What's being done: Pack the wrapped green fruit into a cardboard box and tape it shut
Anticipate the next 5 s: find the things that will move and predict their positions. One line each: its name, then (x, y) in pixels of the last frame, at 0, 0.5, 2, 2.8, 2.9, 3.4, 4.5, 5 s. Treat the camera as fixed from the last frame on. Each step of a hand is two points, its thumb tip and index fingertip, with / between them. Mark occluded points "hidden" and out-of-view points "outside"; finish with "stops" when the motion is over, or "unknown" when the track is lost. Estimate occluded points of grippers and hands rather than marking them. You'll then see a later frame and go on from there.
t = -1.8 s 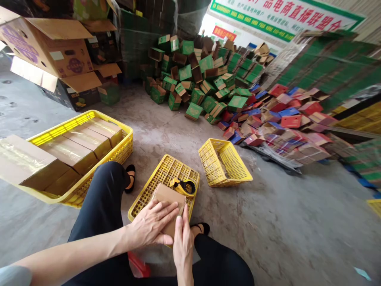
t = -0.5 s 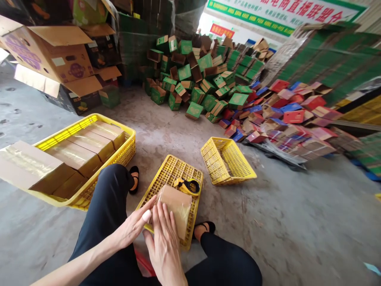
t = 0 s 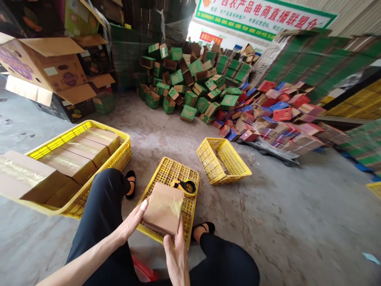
taped brown cardboard box: (164, 209) (176, 214) (169, 215) (170, 211) (170, 212) (170, 214) (170, 215) (169, 217)
right hand: (168, 231)/(185, 213) (151, 223)/(164, 204) (176, 243)/(183, 227) (174, 221)/(183, 212) (169, 217)/(176, 207) (157, 213)/(161, 199) unknown

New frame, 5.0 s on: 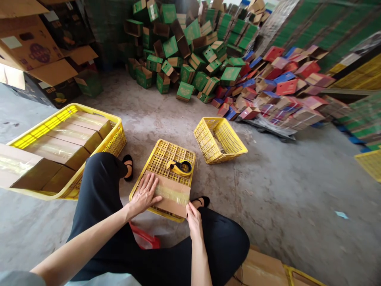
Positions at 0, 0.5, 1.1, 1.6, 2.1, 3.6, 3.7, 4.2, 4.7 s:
left hand: (161, 196)/(158, 178) (157, 211)/(152, 189) (159, 215)/(161, 199) (147, 206)/(149, 190) (139, 193)/(143, 180) (157, 195)/(157, 180) stops
right hand: (188, 202)/(186, 199) (177, 214)/(179, 202) (167, 209)/(172, 198) (155, 201)/(157, 190) (145, 192)/(143, 178) (173, 196)/(181, 188) (168, 195)/(175, 187) (160, 188)/(165, 181) (159, 195)/(166, 184)

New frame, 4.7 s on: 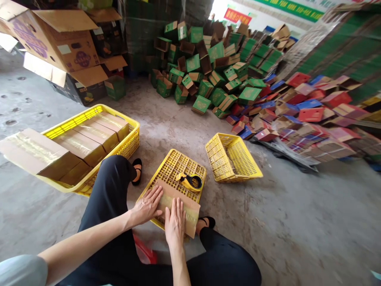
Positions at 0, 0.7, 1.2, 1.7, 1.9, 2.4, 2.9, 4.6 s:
taped brown cardboard box: (174, 207) (174, 208) (171, 211) (188, 214) (184, 211) (176, 206) stops
left hand: (163, 211)/(164, 192) (155, 210)/(154, 190) (157, 193)/(152, 187) unknown
right hand: (166, 208)/(174, 198) (180, 222)/(186, 213) (193, 226)/(195, 221) (178, 225)/(197, 213) (179, 225)/(193, 208) (170, 211)/(172, 190) (169, 208)/(174, 188) (192, 220)/(194, 206)

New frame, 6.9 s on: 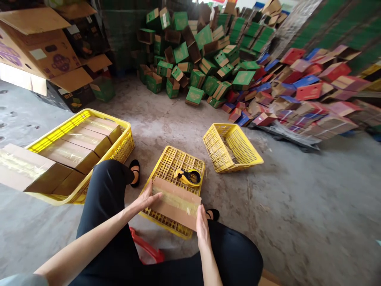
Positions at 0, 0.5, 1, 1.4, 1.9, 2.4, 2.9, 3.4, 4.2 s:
left hand: (162, 192)/(156, 178) (166, 192)/(156, 174) (172, 215)/(168, 192) (178, 221)/(177, 196) (168, 217)/(168, 195) (170, 212)/(170, 193) (170, 210)/(172, 192) (167, 199)/(167, 187) (172, 202)/(171, 188)
right hand: (199, 205)/(199, 202) (194, 198)/(201, 197) (176, 211)/(187, 200) (171, 210)/(176, 195) (160, 212)/(165, 198) (176, 215)/(185, 203) (181, 212)/(189, 203) (159, 204)/(161, 192) (186, 211)/(193, 203)

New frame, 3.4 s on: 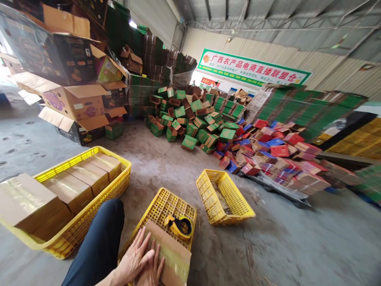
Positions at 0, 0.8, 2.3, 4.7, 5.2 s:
left hand: (150, 251)/(153, 234) (155, 256)/(156, 236) (150, 248)/(153, 235) (149, 247)/(146, 224) (153, 284)/(160, 252)
right hand: (141, 256)/(145, 240) (169, 269)/(177, 258) (164, 265)/(171, 251) unknown

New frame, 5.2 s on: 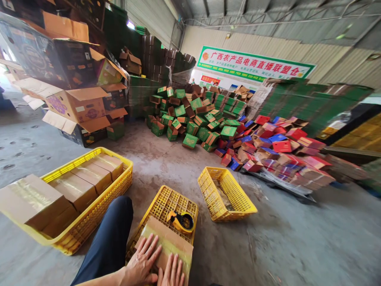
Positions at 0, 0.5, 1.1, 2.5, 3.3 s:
left hand: (156, 278)/(163, 247) (148, 248)/(151, 234) (148, 235)/(152, 223) (164, 254)/(174, 241) (150, 239)/(153, 227)
right hand: (163, 263)/(170, 250) (143, 256)/(144, 241) (146, 237)/(146, 224) (175, 257)/(181, 250) (173, 261)/(182, 252)

